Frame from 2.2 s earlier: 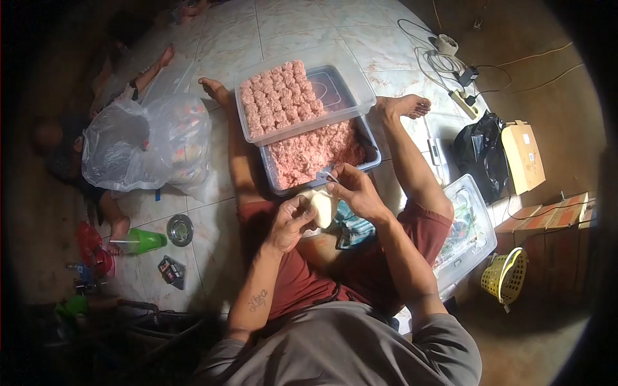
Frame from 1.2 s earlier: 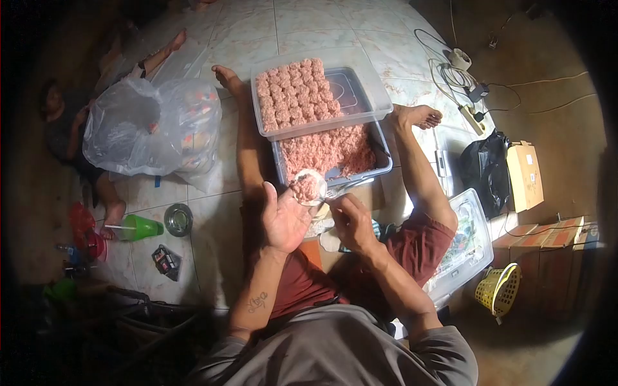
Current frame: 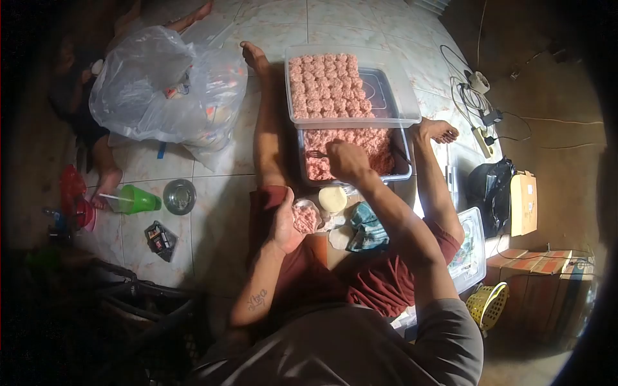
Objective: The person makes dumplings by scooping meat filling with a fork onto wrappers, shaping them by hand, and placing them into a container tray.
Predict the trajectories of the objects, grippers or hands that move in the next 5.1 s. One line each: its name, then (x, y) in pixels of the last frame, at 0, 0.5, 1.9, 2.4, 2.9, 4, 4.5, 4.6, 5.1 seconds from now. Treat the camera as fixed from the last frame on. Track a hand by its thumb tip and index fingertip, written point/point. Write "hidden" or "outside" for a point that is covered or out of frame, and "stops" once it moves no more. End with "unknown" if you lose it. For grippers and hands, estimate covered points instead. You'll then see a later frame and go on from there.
metal fork: (322, 154) (341, 199) (361, 196) (363, 203) (356, 212) (357, 183) (358, 217) (387, 220) (427, 175)
dumpling wrapper with meat filling: (305, 217) (315, 212) (319, 192) (313, 194) (313, 192) (315, 200) (323, 202) (323, 200) (361, 147)
left hand: (286, 189)/(317, 205) (285, 176)/(329, 194) (343, 199)/(327, 186) (342, 201)/(324, 180) (340, 206)/(327, 193) (341, 211)/(330, 186) (336, 207)/(326, 196) (344, 214)/(333, 202) (384, 153)/(379, 133)
right hand: (333, 153)/(335, 157) (361, 208)/(344, 198) (370, 209)/(365, 205) (369, 217)/(363, 211) (359, 226)/(352, 221) (361, 192)/(357, 194) (375, 230)/(373, 222) (389, 225)/(386, 219) (431, 192)/(429, 188)

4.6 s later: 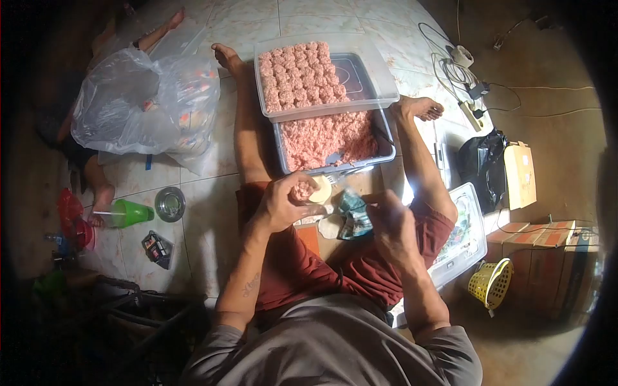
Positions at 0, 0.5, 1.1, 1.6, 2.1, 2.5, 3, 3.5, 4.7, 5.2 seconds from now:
metal fork: (367, 205) (409, 154) (398, 166) (395, 165) (392, 154) (377, 157) (358, 162) hidden hidden (315, 151)
dumpling wrapper with meat filling: (301, 191) (334, 132) (370, 96) (374, 98) (355, 98) stops
left hand: (323, 202)/(310, 192) (357, 136)/(350, 116) (381, 95)/(359, 97) (385, 96)/(365, 96) (368, 93)/(364, 88) (330, 218)/(325, 217) (325, 205)/(320, 189) (315, 199)/(315, 198) (317, 210)/(322, 210) (321, 206)/(322, 205)
right hand: (370, 209)/(366, 203) (415, 171)/(413, 166) (408, 179)/(406, 174) (405, 179)/(403, 176) (401, 169)/(402, 167) (361, 116)/(361, 110) (363, 164)/(364, 164) (319, 149)/(323, 148) (317, 138)/(320, 140) (322, 147)/(327, 148)

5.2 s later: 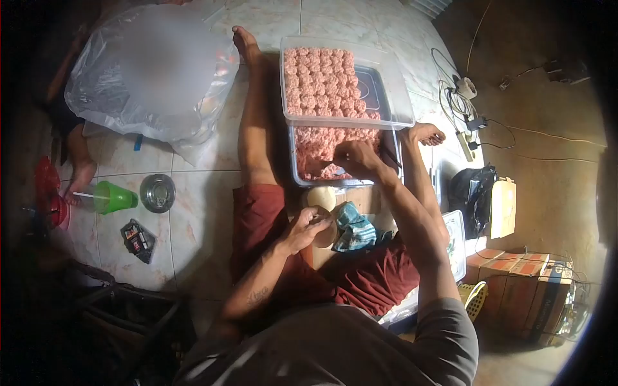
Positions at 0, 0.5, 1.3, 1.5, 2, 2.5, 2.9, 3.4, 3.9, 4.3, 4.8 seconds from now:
metal fork: (328, 162) (354, 193) (343, 214) (338, 223) (373, 195) (347, 205) (341, 220) (341, 212) (346, 215) (350, 217) (345, 196)
dumpling wrapper with meat filling: (323, 228) (337, 175) (315, 197) (314, 197) (325, 214) (318, 192) (326, 201) (325, 196) (329, 197) (312, 195) (310, 200)
left hand: (326, 218)/(326, 217) (297, 156)/(344, 155) (292, 170)/(330, 172) (292, 171)/(324, 175) (326, 223)/(338, 204) (341, 219)/(334, 188) (353, 210)/(340, 189) (349, 212)/(342, 188) (359, 213)/(345, 197) (330, 207)/(322, 192) (340, 224)/(329, 206)
right hand: (337, 160)/(340, 161) (363, 198)/(357, 191) (355, 229)/(348, 217) (353, 238)/(347, 228) (362, 208)/(353, 204) (352, 216)/(346, 210) (343, 228)/(334, 228) (340, 223)/(335, 216) (339, 226)/(337, 220) (366, 232)/(362, 226) (347, 205)/(343, 211)

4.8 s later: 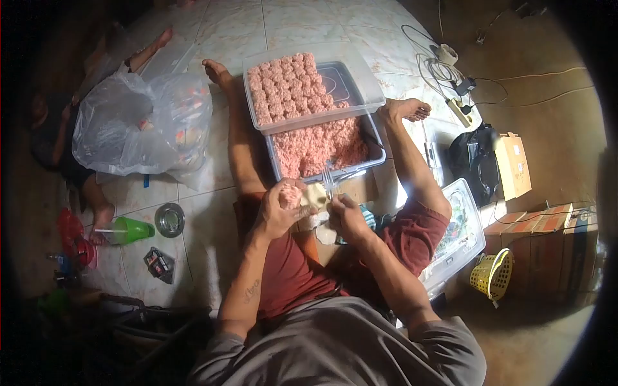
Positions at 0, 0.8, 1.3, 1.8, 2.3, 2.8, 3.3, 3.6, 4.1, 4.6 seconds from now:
metal fork: (329, 188) (332, 203) (327, 201) (323, 200) (368, 166) (384, 176) (378, 176) (370, 169) (341, 163) (318, 159)
dumpling wrapper with meat filling: (291, 197) (300, 198) (298, 186) (298, 190) (321, 128) (369, 100) (360, 102) (355, 104) stops
left hand: (318, 213)/(306, 199) (316, 203)/(304, 197) (317, 195)/(308, 188) (317, 193)/(306, 185) (336, 136)/(323, 122) (384, 101)/(362, 104) (390, 89)/(375, 84) (333, 203)/(332, 194) (318, 209)/(317, 207) (319, 205)/(313, 202)
right hand: (333, 196)/(331, 203) (344, 209)/(339, 204) (343, 208)/(340, 203) (336, 205)/(334, 202) (378, 180)/(376, 180) (392, 184)/(388, 183) (385, 188)/(381, 187) (384, 182)/(382, 178) (323, 149)/(325, 147) (319, 150)/(321, 151)

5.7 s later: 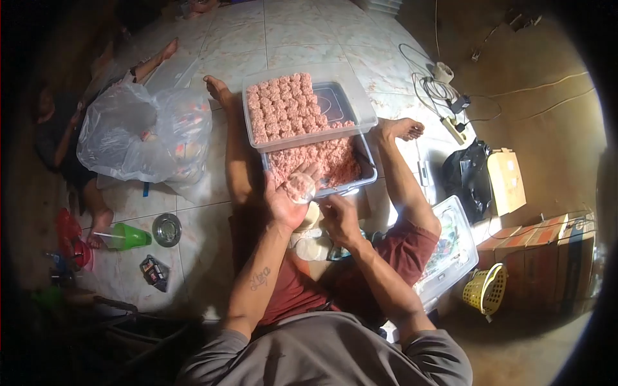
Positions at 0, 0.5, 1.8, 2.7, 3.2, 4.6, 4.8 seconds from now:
metal fork: (320, 202) (319, 197) (329, 200) (319, 211) (314, 222) (331, 208) (324, 222)
dumpling wrapper with meat filling: (300, 188) (288, 203) (292, 206) (279, 201) (288, 209) (282, 214) (290, 214)
left hand: (263, 171)/(303, 162) (253, 187)/(295, 183) (307, 211)/(301, 198) (306, 210)/(287, 197) (312, 223)/(302, 208) (304, 226)/(292, 210) (309, 220)/(297, 212)
right hand: (326, 205)/(323, 199) (338, 208)/(328, 197) (332, 214)/(324, 212) (325, 225)/(319, 221) (321, 232)/(316, 228) (332, 216)/(328, 218) (338, 228)/(338, 222)

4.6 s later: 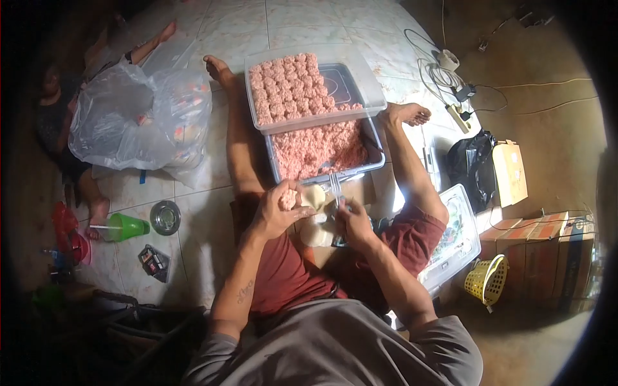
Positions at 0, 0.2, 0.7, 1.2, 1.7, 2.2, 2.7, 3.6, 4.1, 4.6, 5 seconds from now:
metal fork: (338, 193) (334, 209) (324, 211) (336, 197) (330, 201) (334, 193) (340, 198) (403, 153) (409, 159) (406, 161) (376, 172)
dumpling wrapper with meat filling: (289, 200) (297, 200) (303, 201) (299, 201) (304, 200) (292, 196) (295, 197) (327, 146) (369, 95) (375, 97) hidden
left hand: (312, 212)/(300, 195) (317, 206)/(304, 198) (327, 212)/(316, 201) (324, 211)/(312, 192) (322, 207)/(307, 195) (320, 203)/(305, 194) (318, 201)/(307, 195) (336, 157)/(332, 134) (376, 101)/(370, 96) (381, 95)/(371, 93) (343, 182)/(342, 180)
right hand: (339, 202)/(335, 204) (348, 215)/(348, 209) (342, 223)/(336, 214) (350, 215)/(348, 210) (347, 212)/(344, 210) (352, 208)/(348, 207) (349, 210)/(346, 204) (407, 168)/(403, 165) (412, 173)/(410, 169) (410, 175)/(407, 172) (385, 184)/(387, 178)

